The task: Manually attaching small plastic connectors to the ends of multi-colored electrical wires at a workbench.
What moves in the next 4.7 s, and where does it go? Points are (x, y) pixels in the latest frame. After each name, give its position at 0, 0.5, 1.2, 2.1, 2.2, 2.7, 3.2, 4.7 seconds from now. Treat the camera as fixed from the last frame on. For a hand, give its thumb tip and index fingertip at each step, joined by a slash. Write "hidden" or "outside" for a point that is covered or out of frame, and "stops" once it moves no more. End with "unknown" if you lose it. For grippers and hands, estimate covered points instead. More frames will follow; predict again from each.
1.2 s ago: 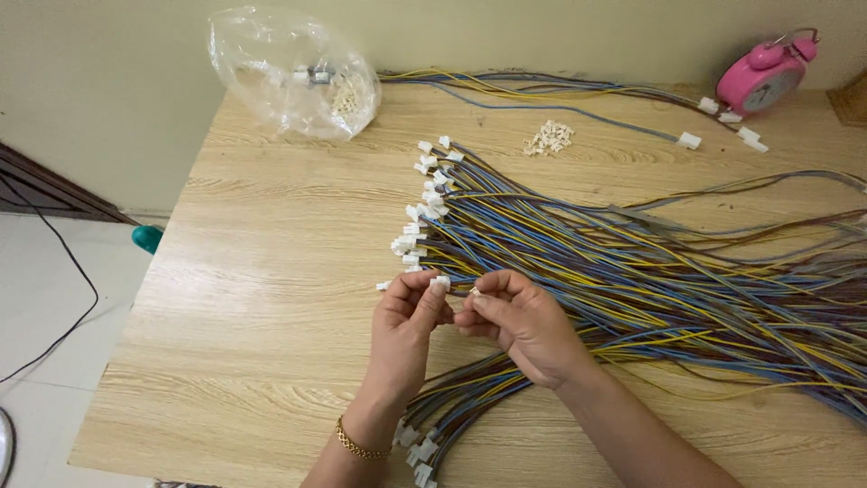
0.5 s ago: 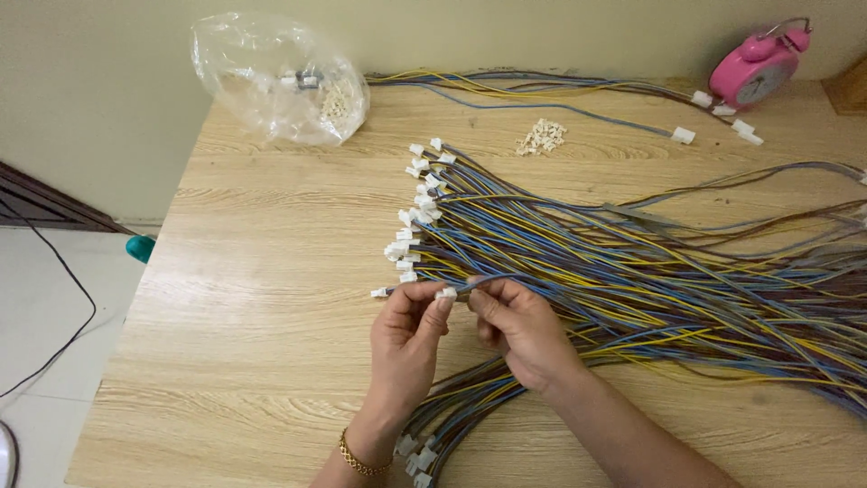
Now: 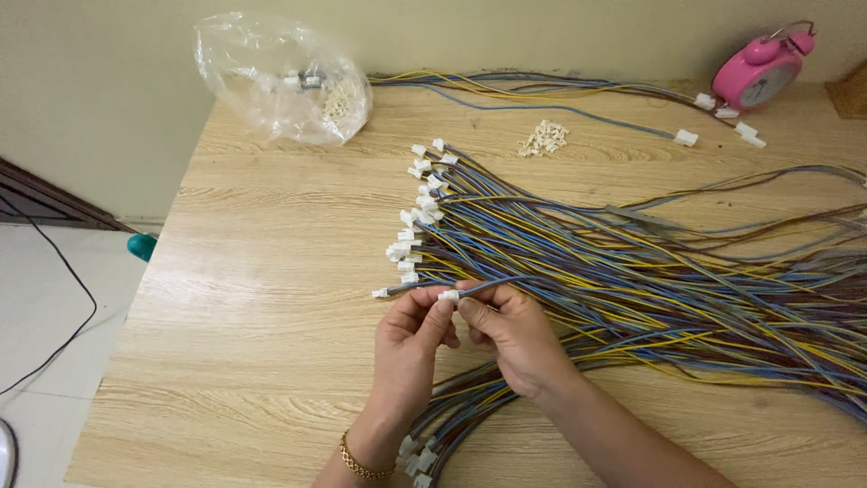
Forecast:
wire harness with white connector: (450, 296) (448, 296) (450, 290) (432, 281) (427, 281) (432, 292) (434, 272) (443, 287)
left hand: (445, 301)/(452, 297) (443, 302)/(450, 299) (441, 295)/(451, 289) (427, 289)/(434, 285) (423, 286)/(429, 283) (426, 297)/(430, 293) (429, 275)/(434, 273) (436, 292)/(439, 284)
right hand: (467, 301)/(460, 295) (471, 304)/(462, 293) (473, 294)/(464, 288) (471, 297)/(456, 288) (489, 280)/(475, 281) (507, 172)/(517, 168) (517, 183)/(516, 190) (459, 290)/(452, 293)

